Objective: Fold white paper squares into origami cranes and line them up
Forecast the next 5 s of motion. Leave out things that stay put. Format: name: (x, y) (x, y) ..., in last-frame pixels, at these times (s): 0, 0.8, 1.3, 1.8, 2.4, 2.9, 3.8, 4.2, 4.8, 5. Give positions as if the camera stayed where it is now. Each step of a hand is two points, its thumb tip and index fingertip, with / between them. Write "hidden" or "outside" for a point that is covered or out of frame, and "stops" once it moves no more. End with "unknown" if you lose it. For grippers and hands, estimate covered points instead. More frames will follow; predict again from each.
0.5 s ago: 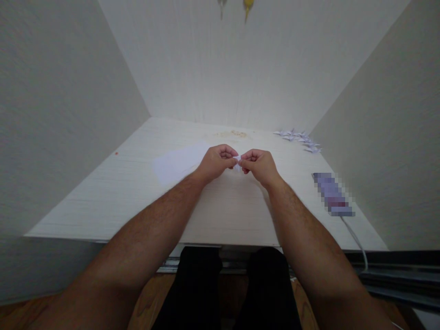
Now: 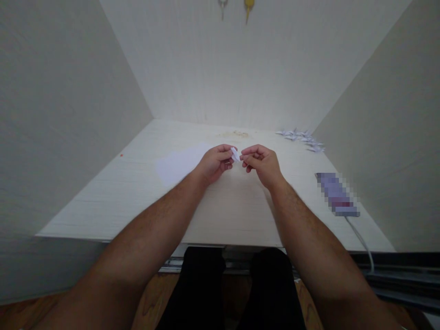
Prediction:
left hand: (236, 153)/(236, 151) (234, 154)/(235, 149) (236, 154)/(236, 154) (239, 154)/(238, 153) (242, 157)/(238, 152) (242, 157)/(238, 152) (242, 160)/(240, 152) (242, 155)/(239, 154) (242, 156)/(244, 158) (242, 156)/(243, 159)

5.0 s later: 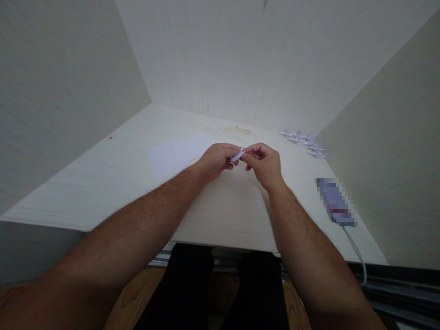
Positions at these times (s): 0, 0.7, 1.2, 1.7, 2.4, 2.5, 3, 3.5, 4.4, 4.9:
left hand: (244, 152)/(244, 156) (244, 154)/(247, 154) (244, 158)/(241, 153) (242, 156)/(238, 151) (241, 152)/(236, 148) (242, 153)/(236, 149) (243, 155)/(240, 151) stops

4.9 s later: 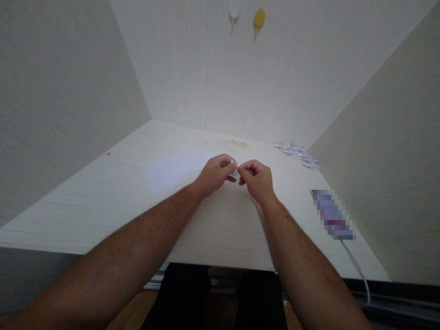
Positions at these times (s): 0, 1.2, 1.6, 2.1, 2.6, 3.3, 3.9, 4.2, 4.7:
left hand: (238, 167)/(236, 167) (238, 168)/(239, 168) (240, 171)/(237, 169) (241, 171)/(237, 171) (238, 168)/(235, 169) (238, 167)/(237, 168) (235, 162)/(232, 166) (226, 157)/(225, 161) (235, 167)/(234, 167)

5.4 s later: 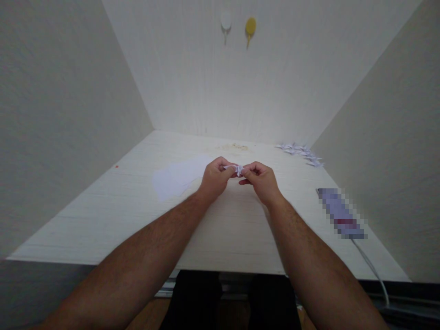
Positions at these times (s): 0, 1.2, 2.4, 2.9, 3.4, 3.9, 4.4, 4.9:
white origami paper crane: (239, 171) (238, 170) (238, 171) (239, 175) (238, 180) (240, 184) (240, 186) (241, 179)
left hand: (238, 167)/(232, 169) (239, 169)/(234, 172) (240, 168)/(233, 172) (241, 171)/(234, 174) (237, 175)/(232, 180) (235, 178)/(233, 184) (235, 179)/(230, 186) (233, 172)/(231, 181)
right hand: (241, 170)/(244, 173) (240, 170)/(244, 176) (241, 173)/(244, 178) (242, 177)/(246, 181) (244, 183)/(247, 186) (249, 188)/(251, 192) (249, 190)/(251, 195) (255, 180)/(253, 186)

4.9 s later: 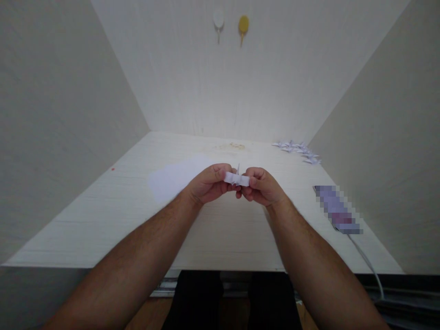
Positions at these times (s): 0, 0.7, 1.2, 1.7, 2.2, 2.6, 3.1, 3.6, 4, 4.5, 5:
white origami paper crane: (237, 179) (234, 166) (233, 160) (239, 161) (239, 161) (239, 160) (263, 152) (281, 152) (291, 152) stops
left hand: (228, 172)/(227, 181) (226, 156)/(223, 168) (230, 158)/(226, 166) (236, 166)/(235, 168) (236, 165)/(235, 169) (237, 164)/(234, 169) (238, 166)/(239, 171) (242, 172)/(241, 178) stops
right hand: (251, 180)/(250, 186) (245, 166)/(247, 172) (243, 165)/(249, 159) (244, 163)/(245, 162) (245, 163)/(245, 164) (245, 162)/(246, 163) (271, 152)/(270, 156) unknown

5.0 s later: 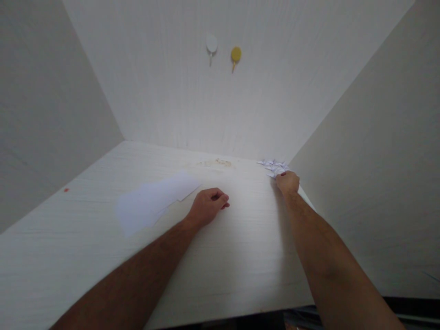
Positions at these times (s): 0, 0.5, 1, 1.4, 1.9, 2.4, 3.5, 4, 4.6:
right hand: (280, 177)/(279, 178) (281, 177)/(280, 177) (281, 177)/(280, 178) (280, 176)/(280, 178) (290, 174)/(290, 174) (299, 178)/(300, 179) unknown

